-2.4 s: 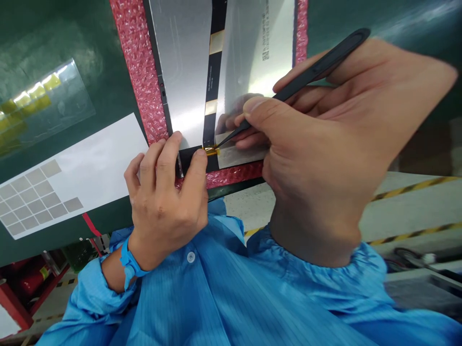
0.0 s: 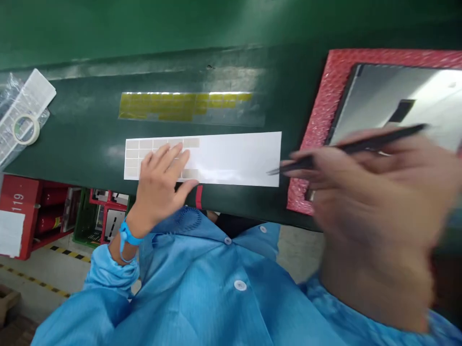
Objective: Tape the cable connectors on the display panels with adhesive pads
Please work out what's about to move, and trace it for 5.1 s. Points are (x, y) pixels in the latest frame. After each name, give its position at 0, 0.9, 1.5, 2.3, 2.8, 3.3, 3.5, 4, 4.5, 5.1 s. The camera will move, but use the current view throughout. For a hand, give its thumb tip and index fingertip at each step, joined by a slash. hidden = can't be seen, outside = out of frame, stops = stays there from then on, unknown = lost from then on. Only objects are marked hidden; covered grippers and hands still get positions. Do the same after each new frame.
black tweezers: hidden (218, 143) outside outside outside outside outside outside outside outside
grey adhesive pad: (190, 174) (195, 173) (424, 178) (380, 183) (379, 184) (378, 185) (377, 185) (377, 185) (378, 183) (375, 182)
left hand: (201, 182)/(196, 156) (195, 185)/(191, 158) (211, 178)/(214, 156) (339, 192)/(348, 175) (335, 196)/(354, 177) (335, 192)/(362, 181) (335, 194)/(363, 182) (337, 193)/(361, 181) (330, 193)/(367, 174) (335, 193)/(362, 172)

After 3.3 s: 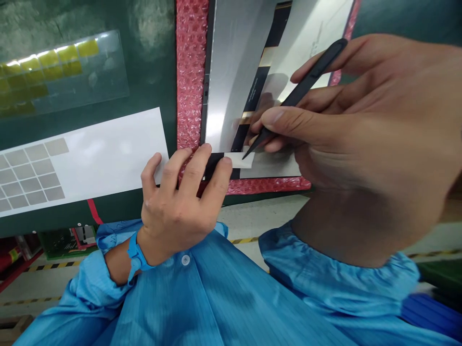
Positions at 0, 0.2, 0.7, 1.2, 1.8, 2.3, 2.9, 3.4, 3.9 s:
black tweezers: (295, 97) (294, 97) (296, 96) (299, 96) (309, 103) (323, 107) (325, 101) (328, 103) (331, 116)
grey adhesive pad: (239, 161) (239, 160) (239, 160) (240, 157) (239, 156) (239, 155) (237, 152) (239, 152) (240, 148)
left hand: (210, 178)/(226, 161) (210, 179)/(227, 161) (211, 178)/(225, 160) (209, 177)/(229, 151) (211, 178)/(226, 149) (210, 179)/(225, 147) (209, 176)/(226, 145) (207, 176)/(226, 144) (228, 187)/(235, 146)
right hand: (247, 112)/(294, 88) (252, 118)/(291, 89) (248, 117)/(296, 86) (254, 116)/(303, 85) (262, 117)/(307, 95) (274, 122)/(324, 103) (268, 110)/(332, 96) (274, 116)/(336, 100) (287, 125)/(332, 112)

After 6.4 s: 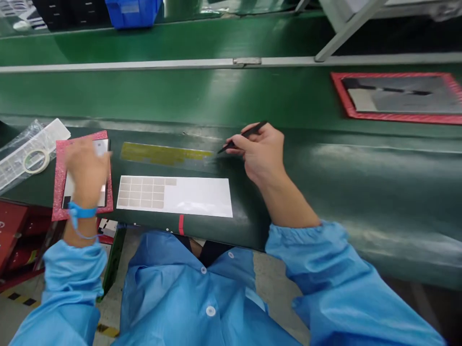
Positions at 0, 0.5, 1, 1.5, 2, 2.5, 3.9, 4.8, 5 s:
black tweezers: (243, 136) (237, 136) (233, 135) (244, 135) (233, 134) (235, 134) (233, 130) (233, 128) (247, 121)
grey adhesive pad: (102, 196) (78, 196) stops
small yellow tape piece: (208, 154) (208, 154) (208, 154) (208, 154) (208, 154) (208, 154) (212, 154) (215, 154) (223, 146)
left hand: (121, 146)/(115, 146) (206, 161)/(204, 158) (206, 162)/(205, 156) (205, 161)/(204, 155) (206, 162)/(205, 156) (208, 162)/(207, 155) (209, 164)/(208, 156) (209, 163)/(208, 154) (205, 163)/(204, 154)
right hand: (232, 140)/(245, 133) (226, 140)/(238, 133) (222, 140)/(232, 132) (231, 138)/(243, 132) (219, 140)/(230, 132) (222, 138)/(233, 132) (220, 140)/(228, 129) (219, 137)/(230, 126) (230, 129)/(245, 122)

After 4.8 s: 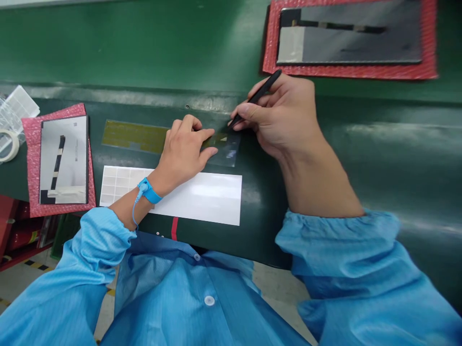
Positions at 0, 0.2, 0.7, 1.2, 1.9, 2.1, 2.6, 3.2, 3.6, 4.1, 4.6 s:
black tweezers: (254, 98) (279, 86) outside outside outside outside outside (415, 207) (440, 208) (430, 209) (428, 212)
display panel on pink bubble wrap: (349, 36) (349, 36) outside outside outside (338, 178) (331, 177) (351, 178) stops
small yellow tape piece: (222, 137) (236, 128) (372, 90) (404, 64) (415, 118) (418, 131) (424, 159) (334, 224) (354, 227) (346, 228) (352, 229)
left hand: (213, 148)/(213, 136) (208, 149)/(208, 136) outside outside outside/(436, 81) (352, 168)/(318, 165) (250, 209)/(258, 192) (294, 233)/(305, 204) (298, 237)/(312, 208) (298, 239)/(314, 214) (294, 239)/(315, 216)
right hand: (231, 111)/(250, 95) (249, 101)/(275, 88) (430, 55)/(446, 56) outside outside outside outside (366, 201)/(411, 199) (370, 203)/(428, 204) (375, 200)/(431, 207) (367, 200)/(428, 208)

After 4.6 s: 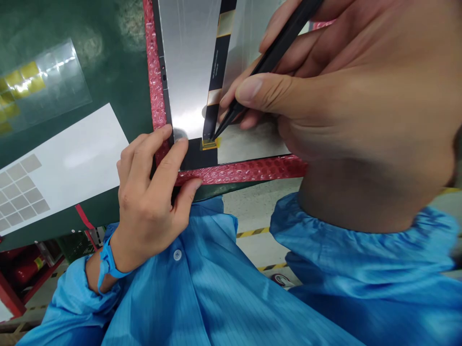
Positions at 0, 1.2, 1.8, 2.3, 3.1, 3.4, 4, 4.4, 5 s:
black tweezers: (267, 63) (276, 58) (333, 28) (327, 30) (82, 135) (31, 157) (45, 140) (27, 149) (315, 30)
small yellow tape piece: (211, 144) (214, 140) (214, 139) (211, 138) (208, 157) stops
grey adhesive pad: (31, 163) (31, 163) (31, 163) (31, 163) (31, 163) (31, 163) (62, 183) (44, 193) (239, 124)
left hand: (190, 178)/(190, 142) (190, 177)/(204, 144) (206, 179)/(211, 138) (218, 179)/(203, 141) (67, 213)/(42, 188) (76, 205)/(59, 187) (82, 202)/(57, 180) (83, 200)/(48, 177) (159, 196)/(158, 176)
right hand: (195, 94)/(276, 54) (212, 92)/(273, 62) (263, 50)/(350, 25) (272, 41)/(329, 20) unknown

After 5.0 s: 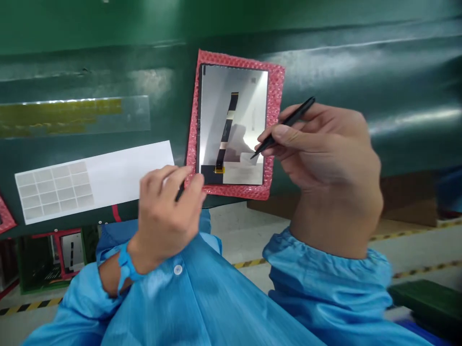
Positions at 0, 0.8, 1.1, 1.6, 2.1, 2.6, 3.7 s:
black tweezers: (283, 127) (259, 134) (260, 134) (261, 133) stops
grey adhesive pad: (248, 159) (229, 167) stops
left hand: (195, 193)/(199, 178) (212, 189)/(217, 179) (213, 188)/(216, 177) (212, 186)/(218, 176) (212, 188)/(219, 175) (212, 188)/(220, 174) (216, 185)/(220, 164)
right hand: (262, 133)/(278, 121) (236, 144)/(254, 130) (236, 144)/(255, 130) (237, 141)/(257, 130) (236, 140)/(257, 131) (237, 140)/(255, 131) (242, 142)/(267, 127)

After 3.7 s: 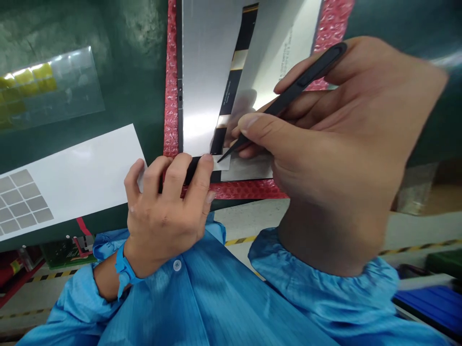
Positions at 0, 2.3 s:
black tweezers: (282, 101) outside
display panel on pink bubble wrap: (244, 77) outside
grey adhesive pad: (220, 162) outside
left hand: (201, 189)/(207, 158) outside
right hand: (241, 120)/(287, 91) outside

